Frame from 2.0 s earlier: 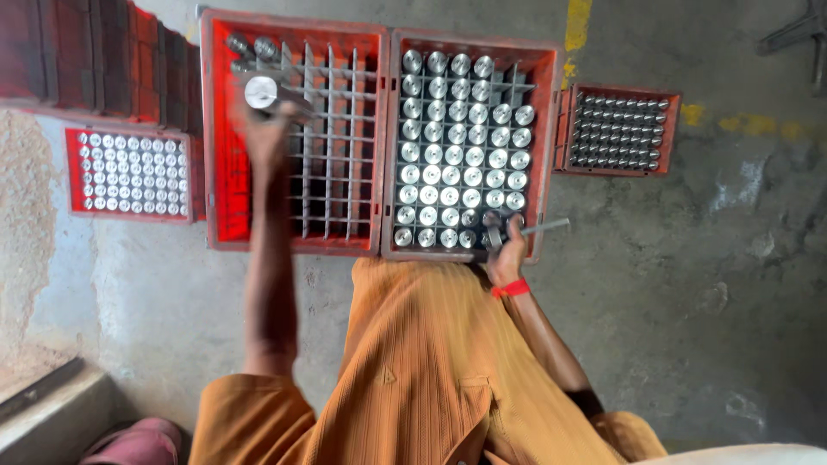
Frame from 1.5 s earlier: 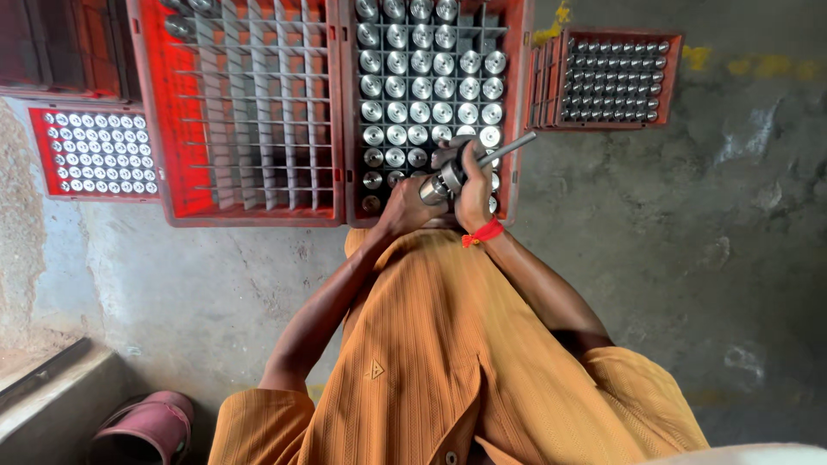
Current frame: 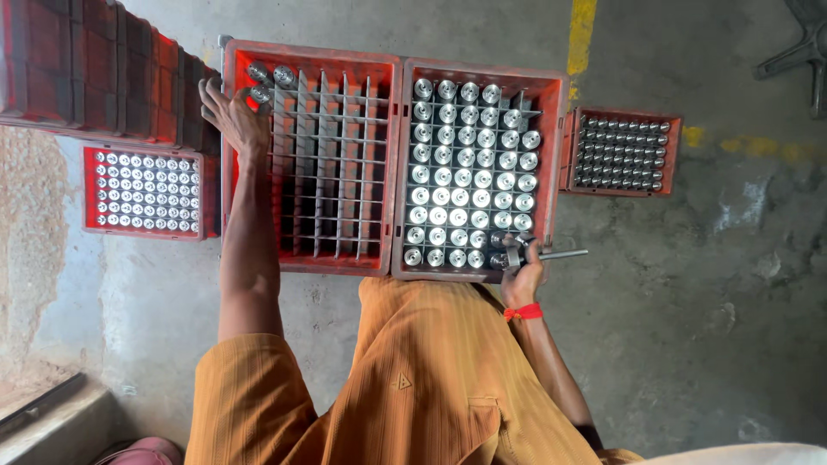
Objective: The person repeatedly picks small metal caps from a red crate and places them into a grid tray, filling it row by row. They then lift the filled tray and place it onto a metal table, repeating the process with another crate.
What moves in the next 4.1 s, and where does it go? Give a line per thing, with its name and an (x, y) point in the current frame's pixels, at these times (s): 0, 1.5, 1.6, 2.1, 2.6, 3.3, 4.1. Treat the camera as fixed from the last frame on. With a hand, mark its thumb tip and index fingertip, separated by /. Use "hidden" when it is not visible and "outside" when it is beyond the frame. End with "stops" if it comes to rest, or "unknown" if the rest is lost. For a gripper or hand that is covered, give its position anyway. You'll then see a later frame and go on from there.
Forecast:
metal gauge tool with long rod: (519, 256) (562, 237) (551, 241) (532, 257) (520, 270) (494, 238) (551, 240)
cylindrical metal cap: (260, 94) (489, 111) (504, 100) (516, 94) stops
cylindrical metal cap: (284, 76) (284, 76) (284, 76) (273, 81) (261, 86) (469, 250) (533, 118)
left hand: (271, 100)/(250, 81) (491, 120)/(490, 83) (497, 109)/(503, 77) (306, 79)/(278, 61) (278, 93)/(254, 75) (473, 263)/(468, 240) (508, 126)/(518, 103)
right hand: (538, 237)/(526, 236) (588, 220)/(572, 214) (578, 224)/(562, 218) (558, 240)/(542, 236) (546, 252)/(528, 248) (504, 215)/(489, 217) (579, 224)/(562, 220)

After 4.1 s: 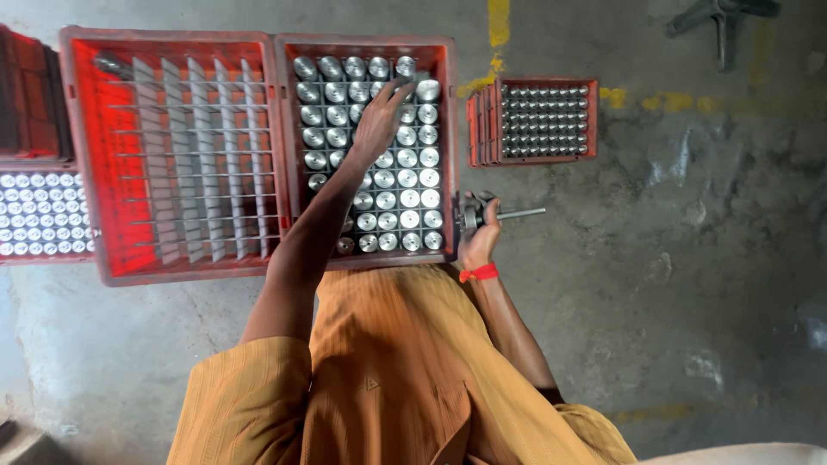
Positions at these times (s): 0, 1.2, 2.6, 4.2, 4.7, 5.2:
metal gauge tool with long rod: (474, 214) (438, 235) (493, 242) hidden hidden hidden
red crate of metal caps: (370, 152) (370, 152) (370, 152) hidden hidden (450, 170)
cylindrical metal cap: (110, 63) (191, 132) (422, 68) hidden hidden hidden
left hand: (413, 102)/(418, 77) (247, 151)/(238, 133) (403, 87)/(419, 60) unknown
right hand: (499, 195)/(482, 193) (455, 214)/(446, 205) (519, 230)/(503, 225) unknown

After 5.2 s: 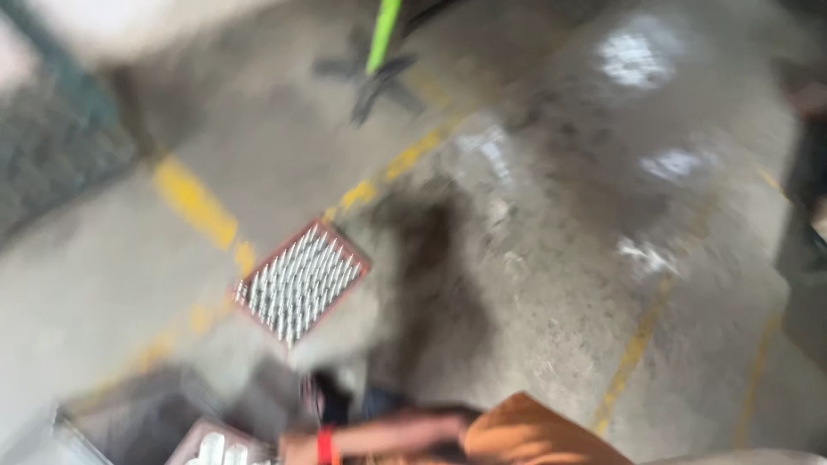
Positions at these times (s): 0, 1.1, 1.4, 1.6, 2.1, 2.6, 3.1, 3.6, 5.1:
metal gauge tool with long rod: hidden hidden hidden hidden (382, 289) (344, 379) outside outside outside
red crate of metal caps: (217, 450) (338, 310) (312, 290) (303, 280) (299, 270) stops
left hand: (207, 429)/(193, 443) (289, 339)/(284, 348) (263, 313)/(262, 326) (253, 301)/(248, 319) (348, 411)/(347, 424) outside outside outside outside

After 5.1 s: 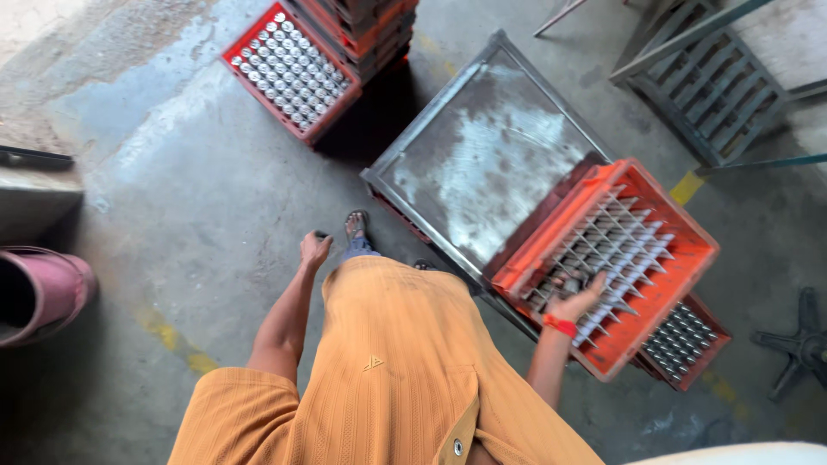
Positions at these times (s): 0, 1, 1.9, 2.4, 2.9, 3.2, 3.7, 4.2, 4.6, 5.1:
metal gauge tool with long rod: (569, 284) (432, 207) outside outside (407, 77) (417, 104) (428, 197) (413, 291) (400, 254) (409, 244)
red crate of metal caps: hidden hidden outside outside outside outside (365, 79) (421, 162) (486, 160) (500, 157)
left hand: (339, 229)/(332, 227) (312, 197)/(309, 200) outside outside outside outside (310, 15)/(301, 24) (424, 92)/(407, 83) (553, 139)/(537, 111) (569, 135)/(589, 92)
right hand: (608, 270)/(591, 268) (420, 194)/(414, 194) outside outside (400, 42)/(399, 60) (411, 72)/(409, 88) (403, 189)/(406, 197) (400, 270)/(409, 271) (414, 232)/(410, 234) (426, 221)/(415, 226)

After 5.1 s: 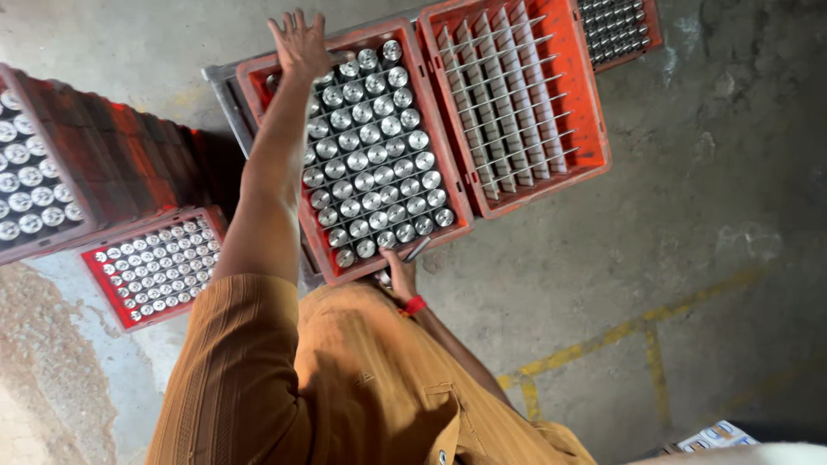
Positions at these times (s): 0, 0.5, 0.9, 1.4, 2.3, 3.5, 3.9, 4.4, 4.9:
metal gauge tool with long rod: (395, 266) (591, 151) (584, 76) (576, 61) (577, 73) (590, 79) (585, 80) stops
red crate with bare grid dividers: (514, 98) (518, 94) (507, 86) (499, 80) (501, 87) (508, 81) stops
left hand: (365, 52)/outside (309, 227)/(279, 224) (291, 227)/(282, 237) (278, 230)/(285, 238) (293, 223)/(271, 224) (273, 233)/(260, 237) (273, 232)/(255, 236) (270, 241)/(225, 253) (267, 240)/(225, 253)
right hand: (381, 241)/(381, 250) (581, 118)/(585, 119) (558, 89)/(561, 61) (551, 75)/(556, 58) (552, 77)/(566, 63) (562, 77)/(582, 68) (560, 78)/(576, 75) stops

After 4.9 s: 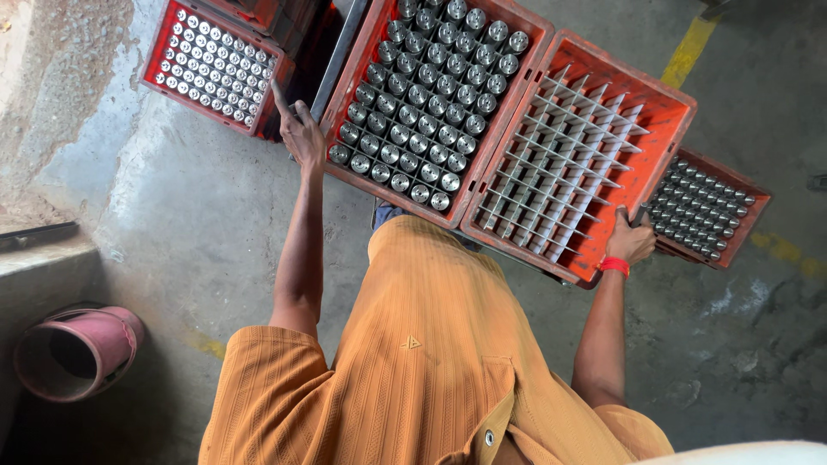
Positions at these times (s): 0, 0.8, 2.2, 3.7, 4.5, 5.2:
left hand: (296, 96)/(257, 69) (296, 91)/(279, 85) (320, 107)/(306, 100) (330, 108)/(325, 120) (333, 106)/(336, 122) (332, 103)/(325, 112)

